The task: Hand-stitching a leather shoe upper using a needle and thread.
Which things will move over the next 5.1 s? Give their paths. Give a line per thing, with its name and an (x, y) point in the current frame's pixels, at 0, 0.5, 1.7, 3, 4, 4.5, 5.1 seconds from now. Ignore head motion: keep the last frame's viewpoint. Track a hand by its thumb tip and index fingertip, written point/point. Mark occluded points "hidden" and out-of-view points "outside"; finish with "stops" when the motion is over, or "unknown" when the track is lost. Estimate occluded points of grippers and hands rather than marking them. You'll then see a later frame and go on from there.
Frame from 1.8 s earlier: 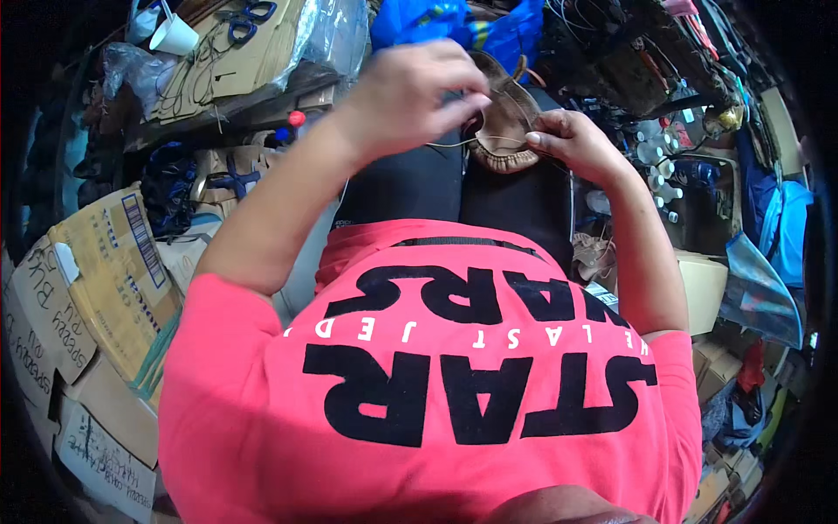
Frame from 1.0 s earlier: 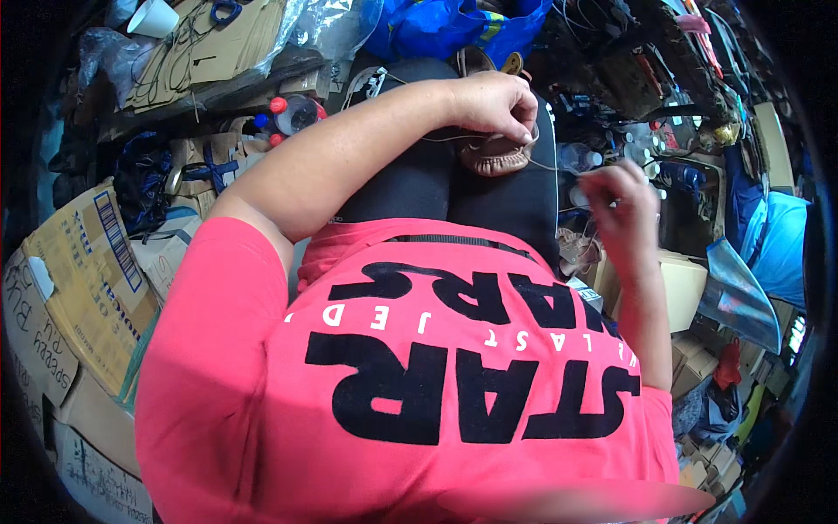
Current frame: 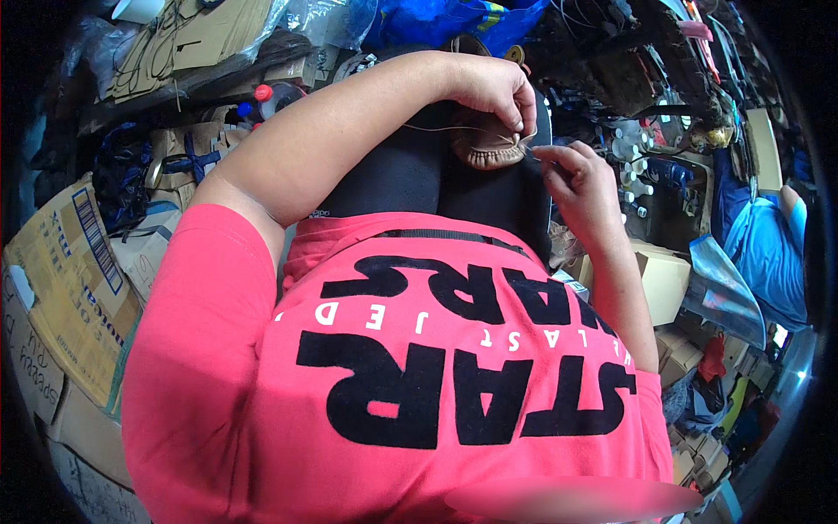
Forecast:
brown leather shoe upper: (490, 132) (490, 133) (493, 110) (501, 113) (504, 112) stops
tan stitching thread: (452, 128) (466, 129) (494, 141) (524, 164) (387, 90) (532, 160) (393, 84)
left hand: (517, 132)/(526, 135) (511, 141)/(525, 142) (451, 143)/(464, 138) (486, 144)/(496, 140) (488, 138)/(489, 133) (493, 143)/(493, 138) (494, 142)/(489, 138)
right hand: (548, 169)/(540, 155) (547, 155)/(536, 146) (532, 170)/(524, 151) (532, 163)/(519, 145) (519, 155)/(521, 151) (565, 178)/(568, 178) (537, 158)/(536, 155)

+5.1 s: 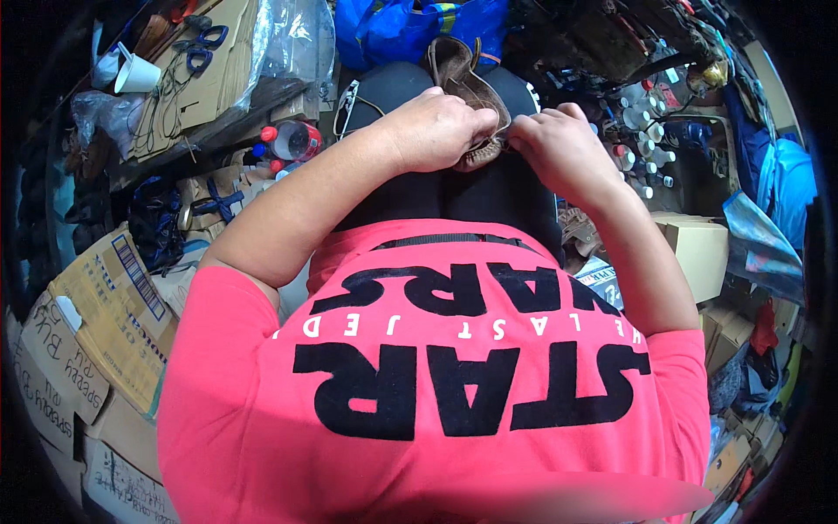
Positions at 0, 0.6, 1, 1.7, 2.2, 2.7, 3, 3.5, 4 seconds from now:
brown leather shoe upper: (477, 100) (468, 110) (468, 110) (468, 133) (468, 132) (471, 129) (466, 136) (469, 114) (457, 122)
tan stitching thread: (369, 105) (495, 134) (474, 126) (519, 138) (520, 141) (439, 130) (522, 172) (521, 170) (489, 130)
thin metal sewing needle: hidden hidden hidden (516, 124) (507, 131) (501, 136) hidden hidden hidden
left hand: (478, 137)/(474, 133) (295, 68)/(301, 68) (330, 121)/(326, 115) (478, 119)/(493, 107) (492, 127)/(490, 118) (487, 133)/(499, 130) (478, 138)/(497, 135) (460, 127)/(467, 101) (337, 23)/(382, 38)
right hand: (526, 143)/(524, 140) (626, 118)/(614, 118) (579, 170)/(577, 171) (538, 135)/(534, 123) (520, 140)/(515, 130) (521, 152)/(510, 140) (523, 142)/(505, 139) (527, 141)/(525, 142) (621, 154)/(602, 141)

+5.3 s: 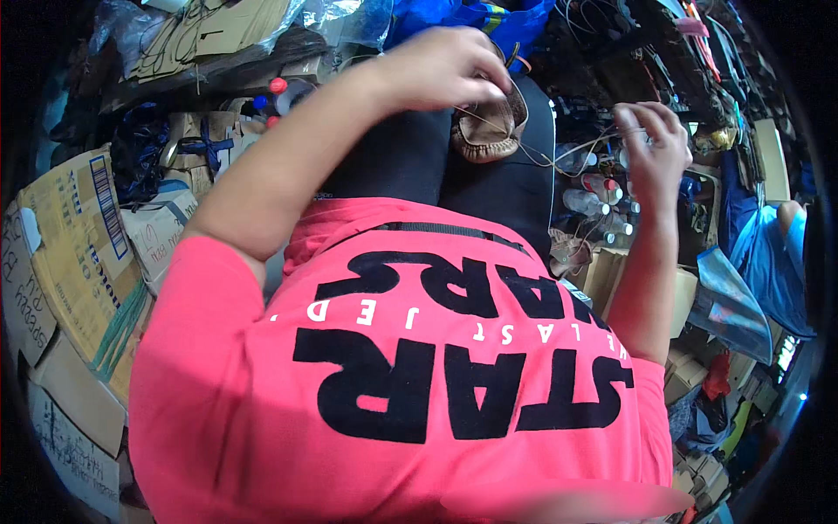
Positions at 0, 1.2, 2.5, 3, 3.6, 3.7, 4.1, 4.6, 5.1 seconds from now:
brown leather shoe upper: (488, 118) (492, 126) (494, 128) (498, 109) stops
tan stitching thread: (530, 152) (472, 114) (530, 155) (496, 129) (534, 167) (533, 167) (533, 166) (504, 137) (400, 77)
left hand: (493, 94)/(496, 82) (520, 131)/(523, 131) (507, 139)/(524, 138) (461, 102)/(499, 98) (476, 125)/(490, 124) (475, 123)/(490, 123) (482, 130)/(496, 128) (475, 134)/(491, 126) (497, 137)/(496, 128)
right hand: (634, 120)/(638, 113) (552, 164)/(544, 150) (545, 157)/(532, 145) (534, 167)/(525, 149) (546, 157)/(526, 141) (547, 158)/(525, 142) (544, 162)/(523, 140) (531, 161)/(521, 138) (519, 147)/(518, 138)

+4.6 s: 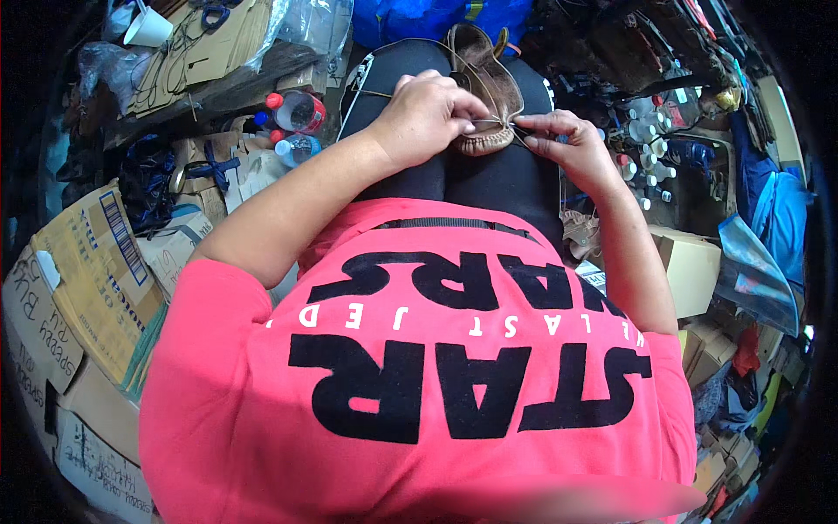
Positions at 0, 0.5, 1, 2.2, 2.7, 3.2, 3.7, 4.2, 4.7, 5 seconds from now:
brown leather shoe upper: (488, 94) (493, 91) (491, 93) (485, 99) (485, 99) (484, 93) (486, 94) (486, 94) (483, 112) (482, 113)
tan stitching thread: (499, 123) (385, 79) (519, 131) (481, 120) (505, 111) (530, 147) (533, 140) (504, 115) (534, 125) (524, 125)
thin metal sewing needle: hidden hidden hidden hidden hidden hidden hidden hidden (531, 110) (519, 123)
left hand: (469, 125)/(484, 114) (492, 124)/(489, 115) (477, 114)/(479, 111) (373, 106)/(376, 104) (502, 62)/(499, 67) (518, 112)/(509, 107) (477, 104)/(464, 107) (153, 70)/(142, 63) (508, 109)/(515, 98) (506, 115)/(504, 109)
right hand: (531, 143)/(517, 122) (516, 130)/(514, 122) (541, 143)/(545, 138) (556, 146)/(555, 144) (539, 133)/(534, 130) (575, 181)/(570, 180) (634, 110)/(609, 127) (680, 237)/(676, 226) (548, 121)/(545, 109) (531, 131)/(528, 118)

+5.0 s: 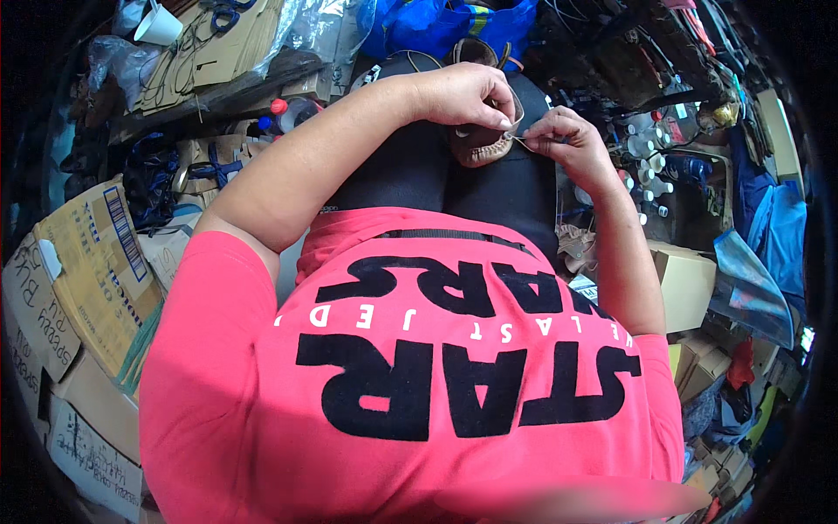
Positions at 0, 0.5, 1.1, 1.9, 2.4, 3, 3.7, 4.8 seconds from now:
brown leather shoe upper: (482, 127) (484, 129) (482, 129) (481, 109) (481, 109) (484, 107) (485, 125) (490, 128)
tan stitching thread: (522, 140) (417, 61) (422, 59) (505, 139) (510, 141) (452, 120) (526, 136) (471, 127)
left hand: (505, 130)/(503, 124) (499, 139)/(508, 137) (489, 139)/(504, 132) (361, 9)/(396, 29) (304, 74)/(312, 60) (455, 68)/(441, 52) (517, 136)/(518, 126) (509, 133)/(521, 136)
right hand: (529, 146)/(527, 133) (532, 159)/(524, 148) (524, 152)/(518, 145) (621, 192)/(613, 201) (634, 201)/(621, 192) (502, 145)/(512, 135) (519, 152)/(534, 157) (541, 164)/(535, 152)

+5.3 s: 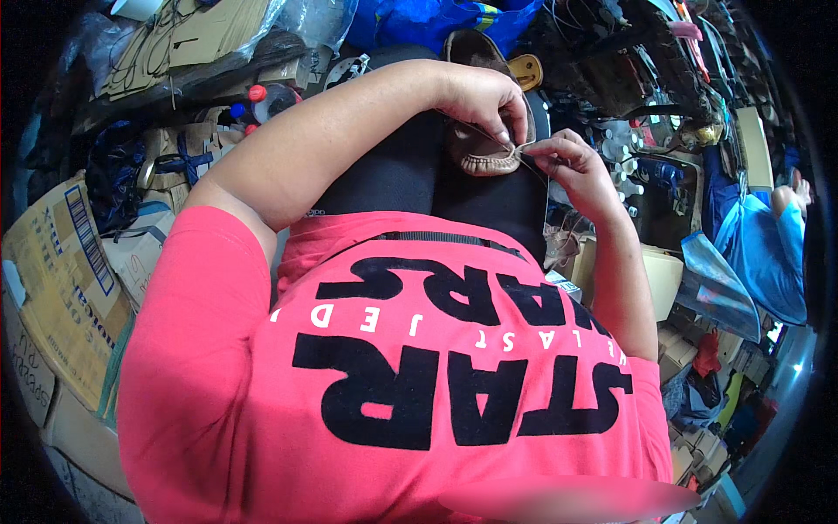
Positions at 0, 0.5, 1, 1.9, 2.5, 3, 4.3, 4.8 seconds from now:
brown leather shoe upper: (490, 131) (487, 134) (497, 116) (504, 118) (506, 116) (504, 122) (484, 119) (484, 119)
tan stitching thread: (524, 162) (492, 142) (491, 142) (525, 175) (396, 66) (413, 65) (493, 132) (502, 136)
left hand: (502, 145)/(516, 145) (495, 116)/(511, 117) (455, 130)/(463, 125) (484, 135)/(495, 136) (480, 145)/(480, 134) (475, 147)/(479, 143) (385, 120)/(393, 117) (433, 134)/(431, 129)
right hand: (539, 162)/(529, 151) (522, 162)/(519, 149) (533, 177)/(518, 154) (535, 169)/(512, 149) (515, 161)/(510, 142) (512, 163)/(518, 156) (575, 180)/(574, 178) (578, 93)/(558, 90)

